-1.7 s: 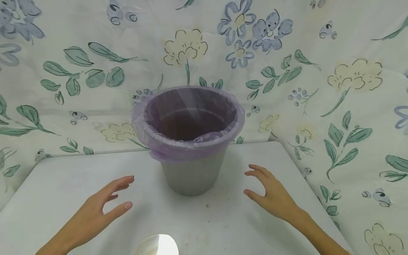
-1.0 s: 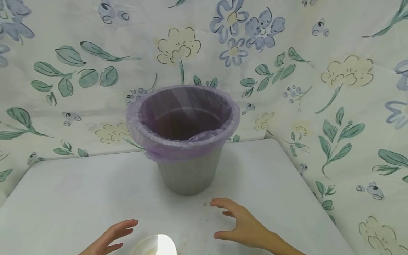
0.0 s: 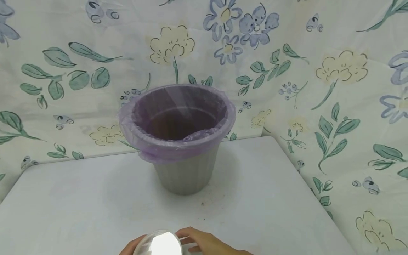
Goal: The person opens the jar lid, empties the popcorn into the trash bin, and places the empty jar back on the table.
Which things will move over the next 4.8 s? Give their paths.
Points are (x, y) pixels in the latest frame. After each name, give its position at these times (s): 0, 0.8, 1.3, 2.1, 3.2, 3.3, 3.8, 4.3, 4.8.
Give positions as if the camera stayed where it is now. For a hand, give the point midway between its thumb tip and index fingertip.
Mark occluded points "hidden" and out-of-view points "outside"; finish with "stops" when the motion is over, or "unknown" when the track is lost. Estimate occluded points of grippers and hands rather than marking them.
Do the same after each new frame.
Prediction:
clear plastic jar: (159, 247) (184, 220) (198, 203) (201, 216) (204, 218) (204, 220) (207, 201) (205, 214) (206, 204)
clear round jar lid: (158, 245) (184, 212) (198, 195) (203, 207) (206, 209) (205, 211) (208, 194) (206, 206) (207, 196)
yellow popcorn: hidden (186, 220) (199, 204) (203, 217) (203, 219) (203, 221) (207, 202) (205, 216) (206, 205)
left hand: (143, 247) (168, 214) (182, 200) (192, 202) (185, 200) (187, 202) (191, 192) (186, 199) (189, 195)
right hand: (168, 247) (182, 214) (190, 198) (194, 209) (194, 211) (194, 214) (197, 200) (195, 209) (196, 201)

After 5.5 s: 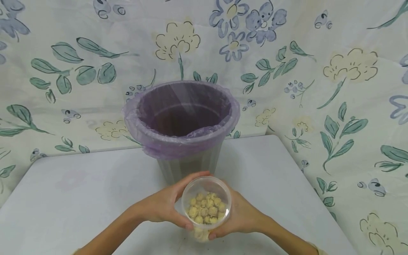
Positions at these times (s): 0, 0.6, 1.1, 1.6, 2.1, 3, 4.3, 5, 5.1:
clear plastic jar: (205, 209) (207, 204) (205, 209) (208, 203) (205, 208) (207, 204) (217, 198) (228, 191) (230, 190)
clear round jar lid: (207, 202) (208, 198) (207, 202) (209, 197) (206, 202) (208, 198) (163, 188) (152, 214) (151, 219)
yellow popcorn: (206, 210) (208, 205) (206, 210) (208, 204) (205, 210) (208, 205) (217, 200) (228, 193) (229, 191)
left hand: (192, 195) (190, 192) (191, 196) (191, 192) (191, 196) (188, 190) (151, 185) (140, 206) (140, 211)
right hand: (197, 206) (198, 202) (196, 205) (198, 200) (196, 205) (197, 202) (207, 194) (217, 188) (218, 187)

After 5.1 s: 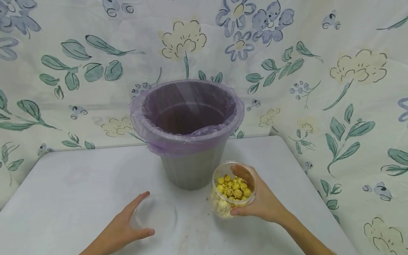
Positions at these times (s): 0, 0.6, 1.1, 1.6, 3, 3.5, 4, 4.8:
clear plastic jar: (233, 189) (242, 179) (250, 168) (257, 158) (270, 134) (270, 118) (267, 103) (251, 85)
clear round jar lid: (155, 216) (155, 223) (146, 222) stops
yellow popcorn: (232, 191) (240, 181) (249, 171) (254, 161) (270, 137) (271, 120) (269, 106) (258, 88)
left hand: (144, 207) (142, 223) (134, 222) (135, 211) (132, 108) (146, 98) (150, 103) (150, 103)
right hand: (222, 186) (231, 175) (240, 166) (246, 157) (259, 131) (258, 116) (255, 103) (242, 87)

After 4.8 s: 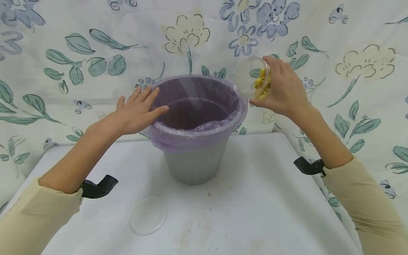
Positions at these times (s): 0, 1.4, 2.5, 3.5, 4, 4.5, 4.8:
clear plastic jar: (255, 81) (246, 76) (242, 77) (239, 72) (239, 67) (236, 66) (229, 73)
yellow popcorn: (262, 84) (239, 85) (237, 85) (231, 91) (222, 107) hidden hidden
right hand: (246, 83) (232, 76) (228, 75) (223, 72) (223, 73) (219, 74) (215, 81)

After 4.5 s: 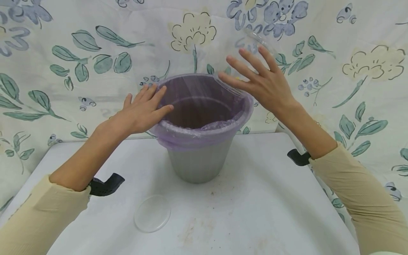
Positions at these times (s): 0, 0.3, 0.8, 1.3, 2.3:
clear plastic jar: (243, 65) (236, 72) (245, 67) (269, 86) hidden
right hand: (226, 73) (222, 80) (230, 76) (260, 87) unknown

